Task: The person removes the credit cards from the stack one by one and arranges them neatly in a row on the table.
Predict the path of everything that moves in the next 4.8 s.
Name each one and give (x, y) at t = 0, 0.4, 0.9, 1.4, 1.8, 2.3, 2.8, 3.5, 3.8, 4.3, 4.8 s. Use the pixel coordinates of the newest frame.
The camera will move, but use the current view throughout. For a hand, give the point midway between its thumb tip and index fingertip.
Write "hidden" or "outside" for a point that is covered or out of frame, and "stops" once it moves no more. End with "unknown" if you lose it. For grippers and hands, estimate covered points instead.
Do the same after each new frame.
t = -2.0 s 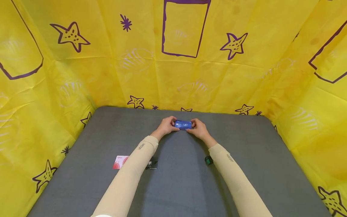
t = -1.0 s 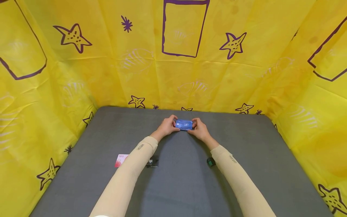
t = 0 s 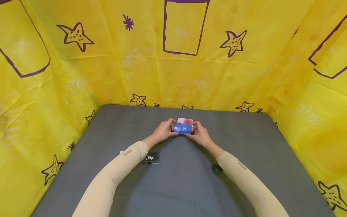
blue VIP card: (183, 128) (181, 132) (180, 138) (178, 144) (175, 149) (173, 153) (171, 157) stops
left hand: (175, 129) (173, 132) (171, 139) (169, 146) (167, 151) (164, 156) (162, 160) stops
right hand: (188, 130) (186, 134) (185, 140) (182, 147) (181, 152) (178, 156) (177, 160) stops

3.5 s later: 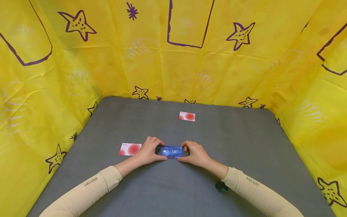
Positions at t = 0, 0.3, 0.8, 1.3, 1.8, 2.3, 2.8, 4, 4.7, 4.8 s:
left hand: (163, 154) (163, 154) (163, 153) (163, 154) (165, 152) (168, 149) (170, 145) (176, 129) (178, 124) (178, 124)
right hand: (178, 155) (178, 155) (178, 155) (178, 155) (178, 154) (180, 152) (183, 148) (189, 134) (190, 128) (191, 127)

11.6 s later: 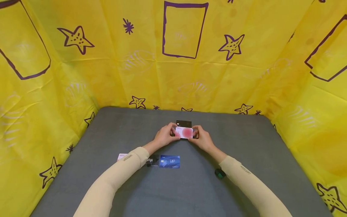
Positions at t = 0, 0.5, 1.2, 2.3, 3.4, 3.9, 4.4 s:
pink card with red circles: (184, 133) (185, 137) (186, 141) (190, 151) (191, 159) stops
left hand: (177, 133) (177, 137) (177, 142) (180, 152) (181, 161) stops
right hand: (189, 135) (190, 139) (191, 144) (195, 154) (196, 163) stops

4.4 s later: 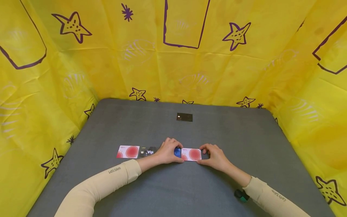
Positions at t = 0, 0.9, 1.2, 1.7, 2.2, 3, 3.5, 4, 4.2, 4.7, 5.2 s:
left hand: (181, 157) (181, 157) (181, 157) (182, 155) (182, 151) (182, 143) (181, 138) (180, 132) (180, 130) (177, 125) (176, 122)
right hand: (197, 158) (197, 158) (197, 157) (195, 155) (192, 151) (189, 145) (188, 141) (188, 135) (188, 133) (187, 128) (188, 124)

